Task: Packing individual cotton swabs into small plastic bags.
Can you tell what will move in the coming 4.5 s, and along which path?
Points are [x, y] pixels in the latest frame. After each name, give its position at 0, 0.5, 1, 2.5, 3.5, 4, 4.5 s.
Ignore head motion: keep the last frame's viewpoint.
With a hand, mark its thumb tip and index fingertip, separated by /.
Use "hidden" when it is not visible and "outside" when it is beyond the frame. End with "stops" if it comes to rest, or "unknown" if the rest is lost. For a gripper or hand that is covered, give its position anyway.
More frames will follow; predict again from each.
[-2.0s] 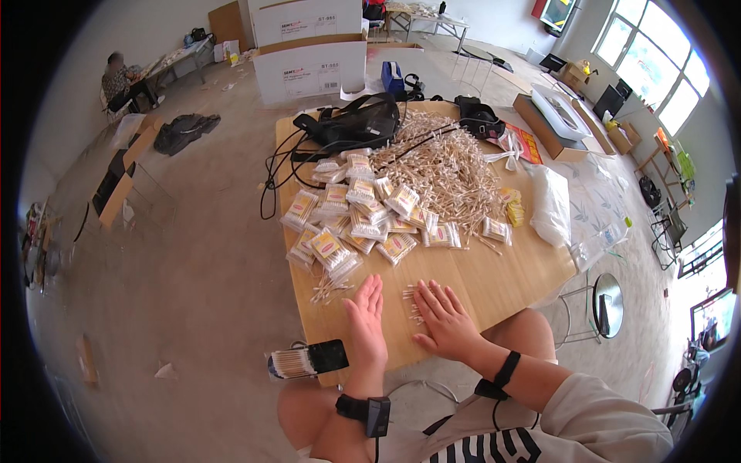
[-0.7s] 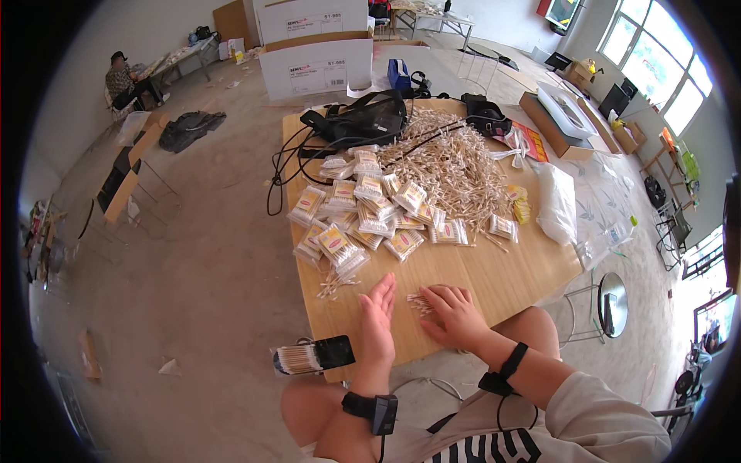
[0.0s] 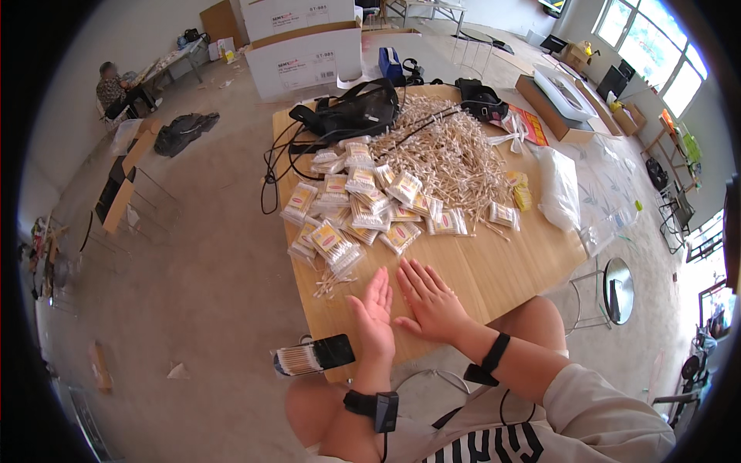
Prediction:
bunch of cotton swabs: [415, 303] [430, 295] [426, 297] [315, 348] [305, 353] hidden hidden
left hand: [345, 297]/[382, 269] [379, 308]/[399, 266] [363, 309]/[387, 266] [284, 325]/[301, 337] [281, 327]/[292, 340] [279, 328]/[288, 337] [255, 345]/[241, 339]
right hand: [396, 320]/[403, 272] [472, 268]/[446, 248] [452, 283]/[442, 252] [322, 375]/[327, 323] [319, 331]/[300, 312] [449, 297]/[427, 305] [531, 285]/[519, 296]

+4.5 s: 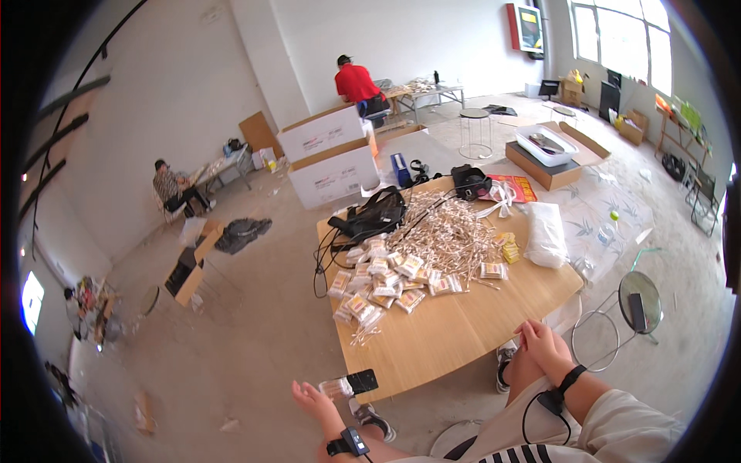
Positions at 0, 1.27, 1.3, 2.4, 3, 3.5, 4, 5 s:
left hand: [307, 384]/[296, 381] [424, 263]/[422, 260] [424, 260]/[423, 257] [401, 346]/[396, 348] [406, 352]/[402, 351] [421, 357]/[410, 347] [421, 357]/[418, 353] [393, 345]/[395, 344]
right hand: [527, 321]/[519, 332] [522, 325]/[513, 336] [523, 325]/[513, 335] [506, 337]/[498, 347] [510, 342]/[506, 349] [511, 343]/[508, 349] [490, 351]/[490, 352] [448, 259]/[443, 258]

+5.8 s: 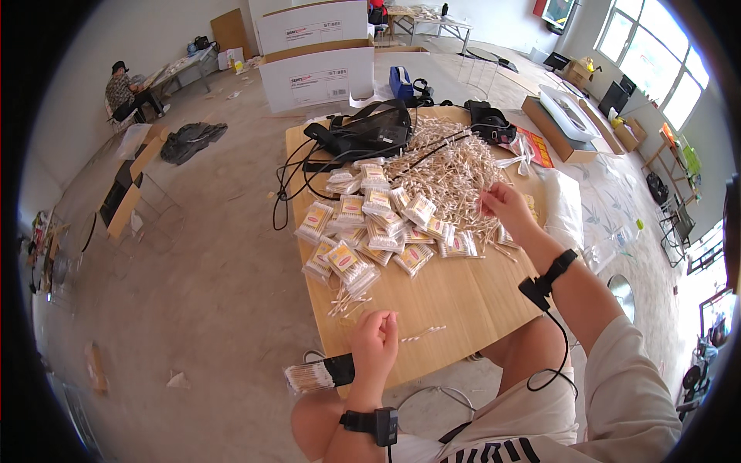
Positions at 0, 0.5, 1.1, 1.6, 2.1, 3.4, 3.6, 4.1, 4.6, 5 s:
a few cotton swabs: [483, 205] [419, 308] [404, 300] [409, 314] [413, 329] hidden hidden hidden hidden hidden
left hand: [393, 316]/[392, 315] [411, 318]/[402, 308] [404, 312]/[403, 310] [370, 308]/[374, 302] [373, 308]/[377, 305] [390, 317]/[389, 316] stops
right hand: [482, 195]/[482, 198] [424, 312]/[420, 304] [404, 303]/[404, 302] [411, 317]/[410, 311] [427, 338]/[415, 328] [441, 313]/[433, 290] unknown

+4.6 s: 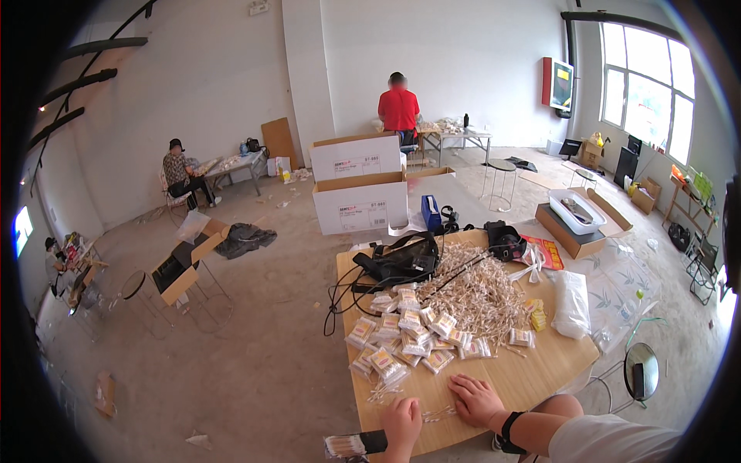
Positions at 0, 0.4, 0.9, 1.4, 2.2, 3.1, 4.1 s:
bunch of cotton swabs: hidden hidden hidden hidden hidden [501, 285] [435, 386]
left hand: [417, 402]/[417, 403] [417, 404]/[418, 404] [415, 404]/[416, 404] [422, 412]/[420, 409] [413, 407]/[414, 407] [410, 400]/[413, 400] [436, 399]/[418, 382]

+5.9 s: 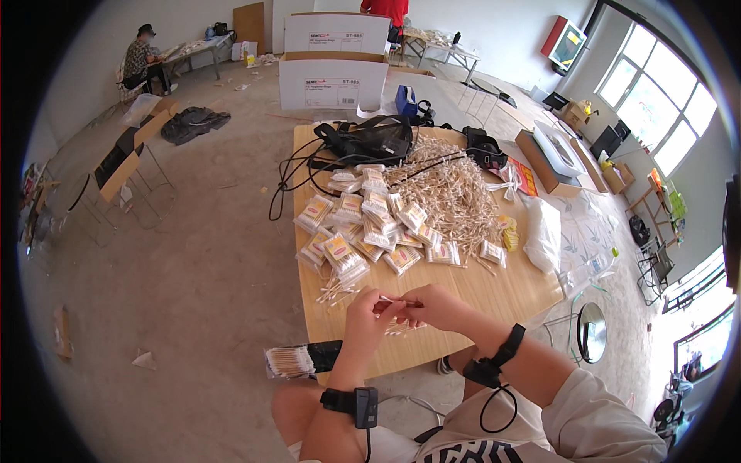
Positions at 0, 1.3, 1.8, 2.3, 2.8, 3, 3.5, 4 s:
bunch of cotton swabs: [396, 301] [397, 310] [393, 315] [393, 315] [382, 319] [382, 320] [394, 325] [394, 325]
left hand: [400, 304]/[394, 301] [373, 305]/[367, 305] [367, 303]/[367, 308] [372, 306]/[374, 306] [354, 308]/[363, 290] [342, 303]/[352, 290] [357, 307]/[366, 295] [358, 312]/[376, 292]
right hand: [404, 312]/[402, 316] [397, 308]/[398, 304] [407, 290]/[408, 280] [435, 272]/[439, 270] [391, 328]/[390, 292] [387, 335]/[387, 297] [430, 316]/[425, 297] [431, 311]/[424, 290]

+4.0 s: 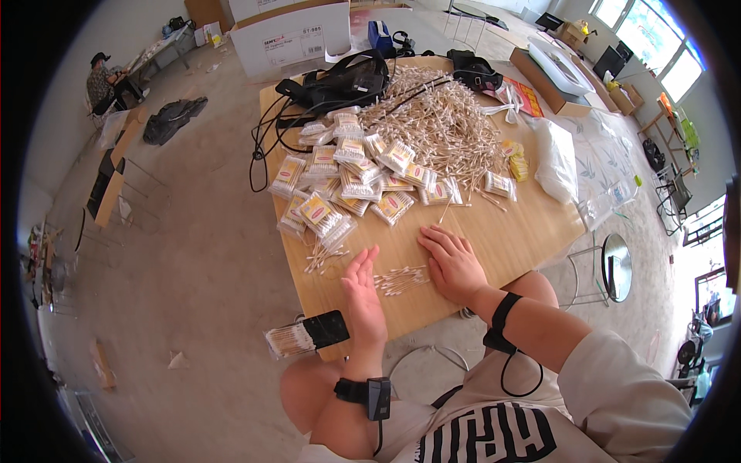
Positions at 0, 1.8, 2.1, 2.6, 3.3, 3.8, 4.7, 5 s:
left hand: [347, 278]/[367, 250] [416, 301]/[391, 266] [414, 294]/[389, 259] [400, 300]/[389, 269] [358, 280]/[362, 243] [360, 280]/[372, 240] [368, 274]/[385, 237] [377, 279]/[386, 239]

